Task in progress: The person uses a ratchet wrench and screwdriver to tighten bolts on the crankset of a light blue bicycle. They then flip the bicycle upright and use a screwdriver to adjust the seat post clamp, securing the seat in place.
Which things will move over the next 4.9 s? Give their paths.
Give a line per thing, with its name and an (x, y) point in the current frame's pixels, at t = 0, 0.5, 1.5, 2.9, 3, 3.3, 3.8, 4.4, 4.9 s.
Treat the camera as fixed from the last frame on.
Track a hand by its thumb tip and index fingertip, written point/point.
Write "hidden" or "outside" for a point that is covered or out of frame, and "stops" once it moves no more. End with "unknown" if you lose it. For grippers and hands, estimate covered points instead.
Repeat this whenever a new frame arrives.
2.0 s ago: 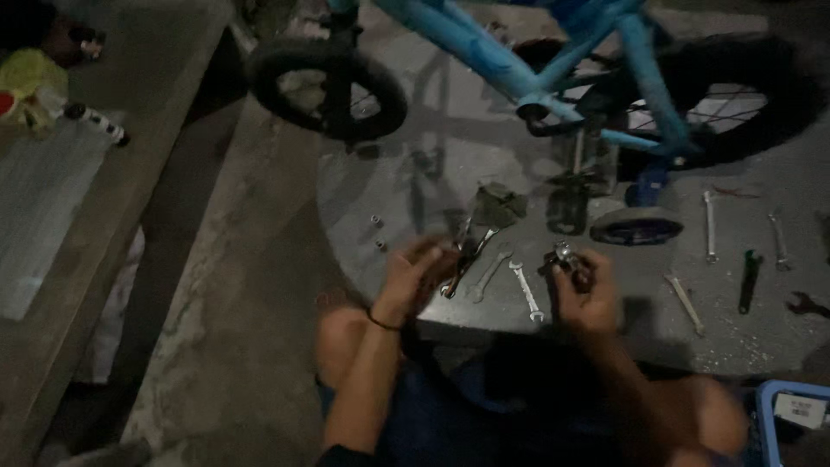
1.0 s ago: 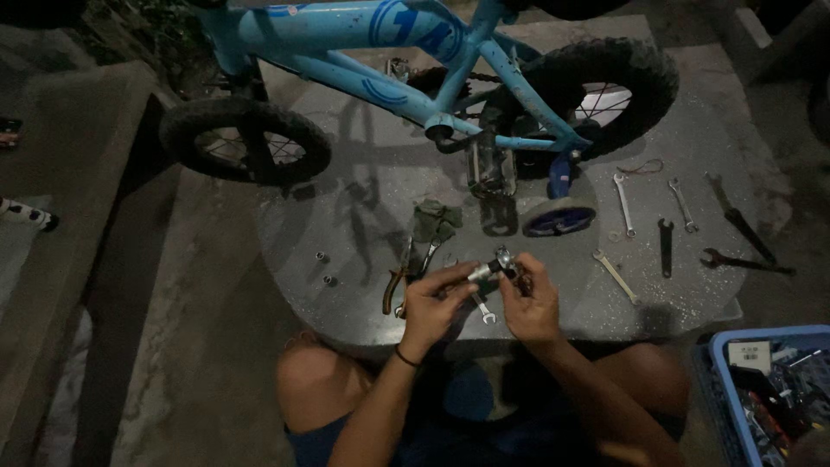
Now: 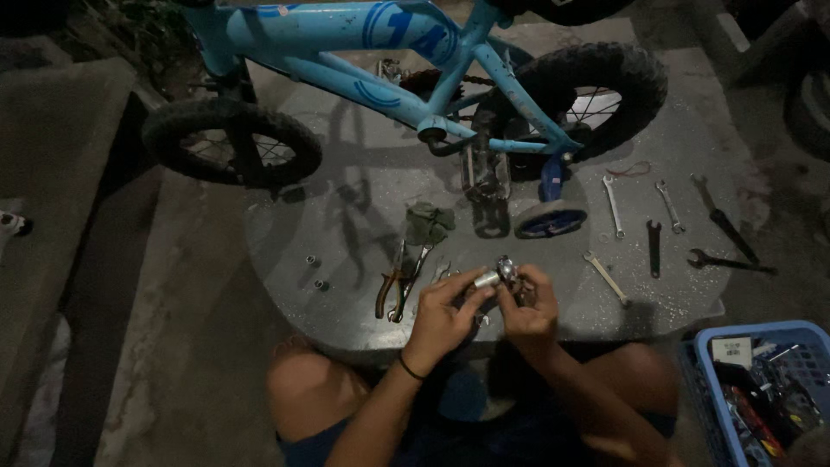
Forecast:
light blue child's bicycle: (434, 93) (434, 93) (434, 93) (433, 81) (428, 81) (431, 123) (387, 176) (431, 154) (424, 157)
ratchet wrench with red and black handle: (515, 278) (522, 283) (599, 257) (563, 266) (563, 266) (563, 266) hidden hidden hidden
chrome socket: (486, 279) (498, 280) (569, 261) (498, 248) (498, 248) hidden hidden hidden hidden
left hand: (489, 292)/(487, 268) (499, 290)/(496, 266) (348, 173)/(325, 136) (259, 42)/(238, 51) (264, 34)/(237, 39) (218, 77)/(235, 115) (146, 161)/(183, 169) (217, 71)/(241, 67) (256, 171)/(282, 166)
right hand: (502, 286)/(516, 271) (507, 284)/(525, 262) (579, 264)/(587, 235) outside outside (626, 42)/(616, 31) (604, 155)/(641, 137) (408, 281)/(414, 280) (340, 292)/(333, 276)

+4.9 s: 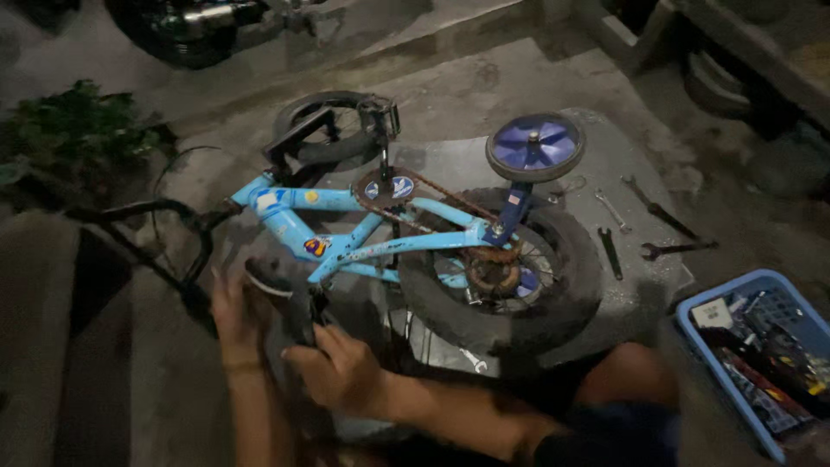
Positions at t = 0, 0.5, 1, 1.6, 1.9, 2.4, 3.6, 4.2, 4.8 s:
ratchet wrench with red and black handle: hidden hidden hidden (585, 419) (688, 373) (572, 262) (529, 302) (574, 232) (572, 245)
chrome socket: hidden hidden hidden hidden (589, 332) (502, 208) hidden hidden hidden
left hand: (224, 275)/(247, 264) (272, 358)/(263, 328) (468, 323)/(476, 312) (445, 359)/(449, 309) (474, 282)/(464, 236) (470, 234)/(472, 189) (483, 224)/(491, 189) (483, 235)/(492, 192) (486, 242)/(488, 201)
right hand: (303, 362)/(292, 349) (412, 409)/(391, 384) (549, 307)/(545, 295) (613, 428)/(589, 398) (702, 378)/(689, 346) (606, 264)/(602, 231) (541, 331)/(543, 265) (606, 245)/(600, 214) (579, 257)/(588, 227)

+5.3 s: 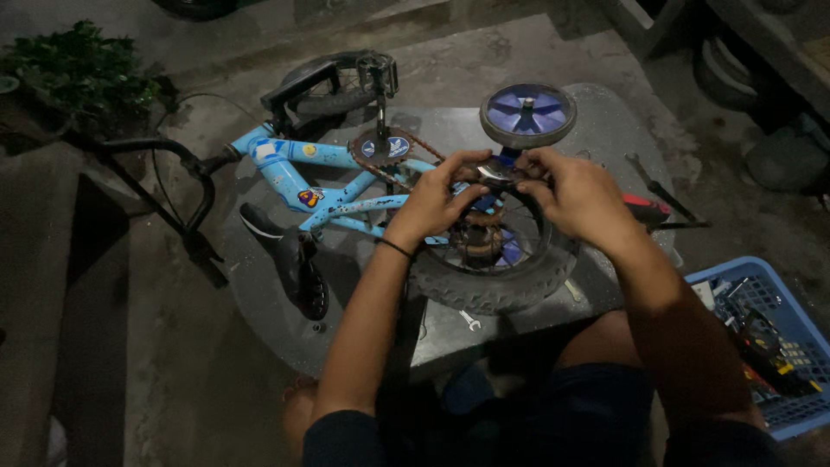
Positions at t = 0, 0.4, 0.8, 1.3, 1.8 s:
ratchet wrench with red and black handle: (577, 193) (589, 191) (586, 188) (584, 196) (548, 218)
right hand: (520, 186)/(524, 163) (519, 183)/(523, 166) (526, 183)/(527, 161) (535, 190)/(529, 188) (550, 276)/(556, 223)

